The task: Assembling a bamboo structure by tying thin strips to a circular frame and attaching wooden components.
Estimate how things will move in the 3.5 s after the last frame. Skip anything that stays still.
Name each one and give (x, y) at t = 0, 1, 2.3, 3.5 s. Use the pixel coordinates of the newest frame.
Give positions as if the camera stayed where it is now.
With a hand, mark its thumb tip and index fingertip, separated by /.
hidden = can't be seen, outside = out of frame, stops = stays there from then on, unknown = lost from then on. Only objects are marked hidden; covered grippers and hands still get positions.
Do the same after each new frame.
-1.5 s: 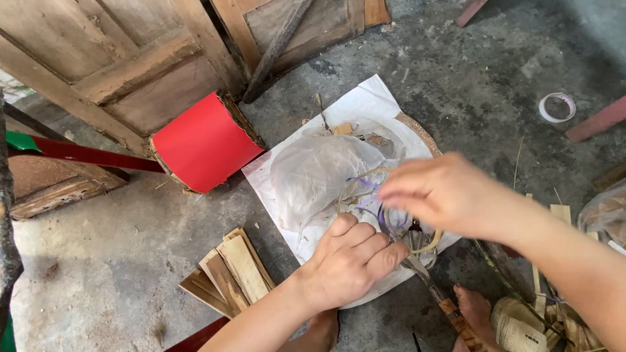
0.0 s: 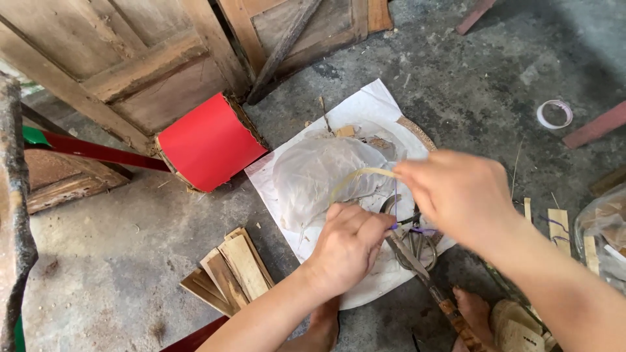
thin bamboo strip hoop: (379, 196) (370, 200) (400, 215) (393, 202)
purple plastic string: (397, 226) (401, 241) (393, 228) (377, 204)
left hand: (385, 224)/(391, 222) (384, 236)/(404, 238) (385, 230)/(386, 221) (375, 211)/(376, 205)
right hand: (405, 173)/(396, 174) (380, 212)/(378, 209) (407, 256)/(400, 252) (382, 236)/(368, 211)

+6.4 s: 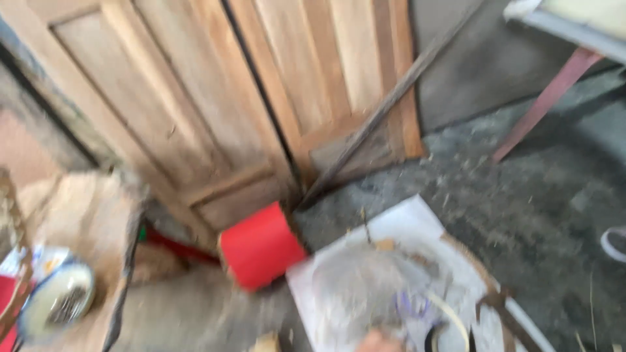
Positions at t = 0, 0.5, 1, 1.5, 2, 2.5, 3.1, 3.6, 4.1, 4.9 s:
thin bamboo strip hoop: (430, 318) (416, 312) (424, 307) (407, 302) (411, 313) (410, 318) (410, 303) (414, 320) (410, 328) (403, 294)
purple plastic string: (413, 305) (412, 295) (407, 315) (414, 331) outside outside (401, 321) outside outside (401, 319)
left hand: outside (415, 348)/(423, 350) (399, 320)/(400, 313) (407, 330)/(409, 323) outside outside (397, 324)/(393, 316) outside outside (393, 319)/(392, 312)

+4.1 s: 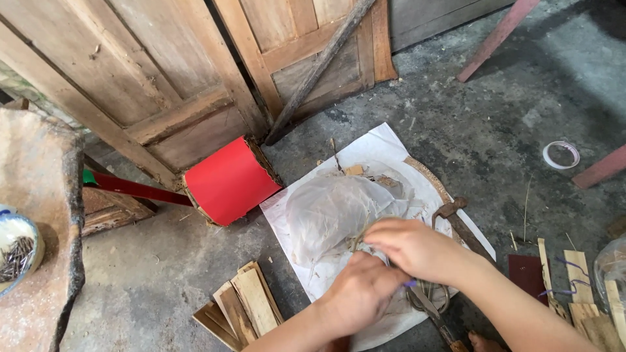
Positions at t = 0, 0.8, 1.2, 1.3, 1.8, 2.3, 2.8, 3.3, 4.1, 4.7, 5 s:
thin bamboo strip hoop: (381, 248) (374, 220) (387, 242) (393, 246) (381, 243) (357, 222) (391, 247) (387, 240) (362, 206) (353, 196) (358, 199)
purple plastic string: (409, 284) (373, 243) (405, 271) (402, 258) (399, 268) (370, 245) (408, 279) (394, 263) (360, 226) (353, 215) (357, 213)
left hand: (392, 277)/(410, 280) (365, 243)/(365, 237) (403, 278)/(398, 281) (406, 285)/(406, 284) (388, 267)/(403, 266) (360, 248)/(364, 242) (398, 286)/(404, 284) (389, 269)/(397, 264) (354, 227)/(352, 222) (345, 216)/(346, 214) (348, 217)/(348, 214)
right hand: (381, 251)/(366, 245) (403, 303)/(400, 303) (413, 235)/(411, 234) (401, 233)/(408, 233) (395, 237)/(383, 225) (394, 305)/(390, 303) (395, 233)/(397, 236) (382, 240)/(382, 202) (399, 280)/(389, 275) outside (347, 304)/(343, 311)

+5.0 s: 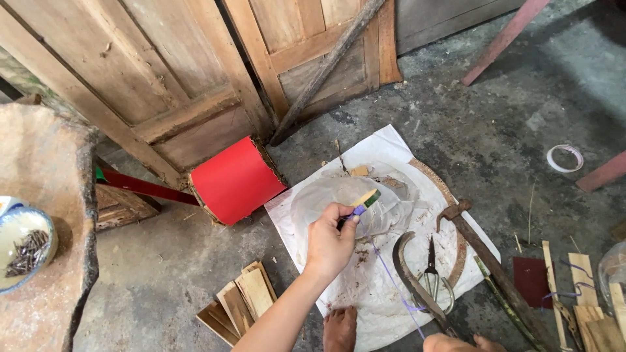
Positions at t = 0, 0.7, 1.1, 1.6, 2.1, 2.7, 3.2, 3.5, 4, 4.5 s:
thin bamboo strip hoop: (364, 201) (377, 216) (423, 261) (422, 265) (419, 260) (421, 260) (431, 275) (439, 286) (428, 279) (420, 269)
purple plastic string: (361, 215) (392, 244) (446, 307) (444, 310) (443, 302) (447, 311) (450, 326) (452, 335) (446, 321) (448, 311)
left hand: (354, 219)/(353, 216) (372, 240)/(384, 251) (433, 320)/(436, 320) (437, 317)/(436, 322) (430, 297)/(428, 304) (434, 299)/(426, 312) (436, 340)/(444, 337) (421, 342)/(437, 343) (434, 330)/(429, 331) (436, 306)/(431, 311)
right hand: (350, 307)/(346, 314) (436, 302)/(432, 297) (415, 256)/(424, 268) (412, 265)/(380, 243) (411, 266)/(398, 270) (406, 272)/(415, 281) (415, 295)/(426, 301) (432, 291)/(432, 281) (427, 303)/(416, 298) (426, 282)/(417, 283)

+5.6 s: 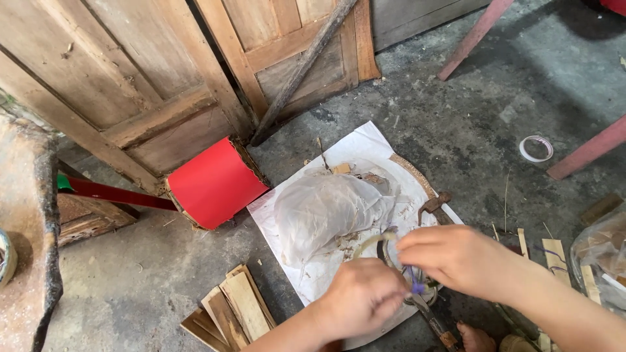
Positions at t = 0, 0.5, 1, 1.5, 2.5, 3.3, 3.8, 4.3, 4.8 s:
thin bamboo strip hoop: (391, 260) (405, 261) (385, 251) (388, 235) (402, 275) (373, 238) (387, 245) (375, 240) (372, 225)
purple plastic string: (416, 286) (427, 305) (407, 269) (379, 237) (398, 256) (383, 250) (407, 276) (395, 263) (382, 244)
left hand: (405, 287)/(406, 293) (421, 305)/(418, 313) (396, 280)/(395, 284) (374, 243)/(366, 242) (395, 265)/(385, 262) (362, 252)/(365, 264) (405, 284)/(411, 283) (380, 269)/(398, 261) (375, 247)/(378, 241)
right hand: (417, 263)/(409, 263) (407, 271)/(418, 279) (404, 246)/(400, 247) (410, 252)/(405, 225) (377, 238)/(371, 233) (410, 291)/(397, 279) (399, 262)/(407, 269) (374, 226)/(364, 226) (406, 279)/(395, 273)

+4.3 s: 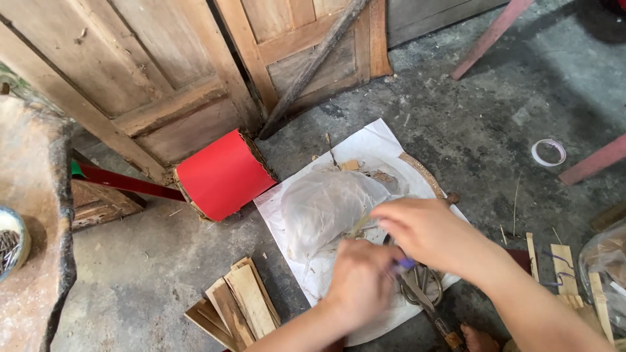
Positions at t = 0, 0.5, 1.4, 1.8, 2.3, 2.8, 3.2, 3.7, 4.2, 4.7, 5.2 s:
thin bamboo strip hoop: (385, 239) (382, 223) (394, 227) (365, 210) (383, 228) (395, 224) (375, 213) (378, 223) (391, 225) (373, 219) (385, 219)
purple plastic string: (405, 263) (391, 243) (384, 233) (374, 230) (408, 262) (388, 237) (380, 231) (405, 253) (383, 231) (392, 247) (375, 227)
left hand: (389, 268)/(408, 261) (384, 246)/(388, 239) (382, 241)/(382, 231) (366, 234)/(365, 226) (386, 255)/(404, 263) (384, 246)/(385, 234) (374, 241)/(377, 229) (389, 260)/(401, 257) (378, 239)/(372, 233) (374, 252)/(385, 249) (377, 238)/(375, 228)
right hand: (385, 225)/(374, 224) (415, 279)/(403, 273) (402, 260)/(399, 242) (401, 299)/(399, 292) (411, 219)/(405, 219) (419, 234)/(416, 240) (401, 285)/(388, 271) (402, 222)/(395, 224) (391, 263)/(390, 238) (412, 250)/(397, 244) (402, 228)/(393, 221)

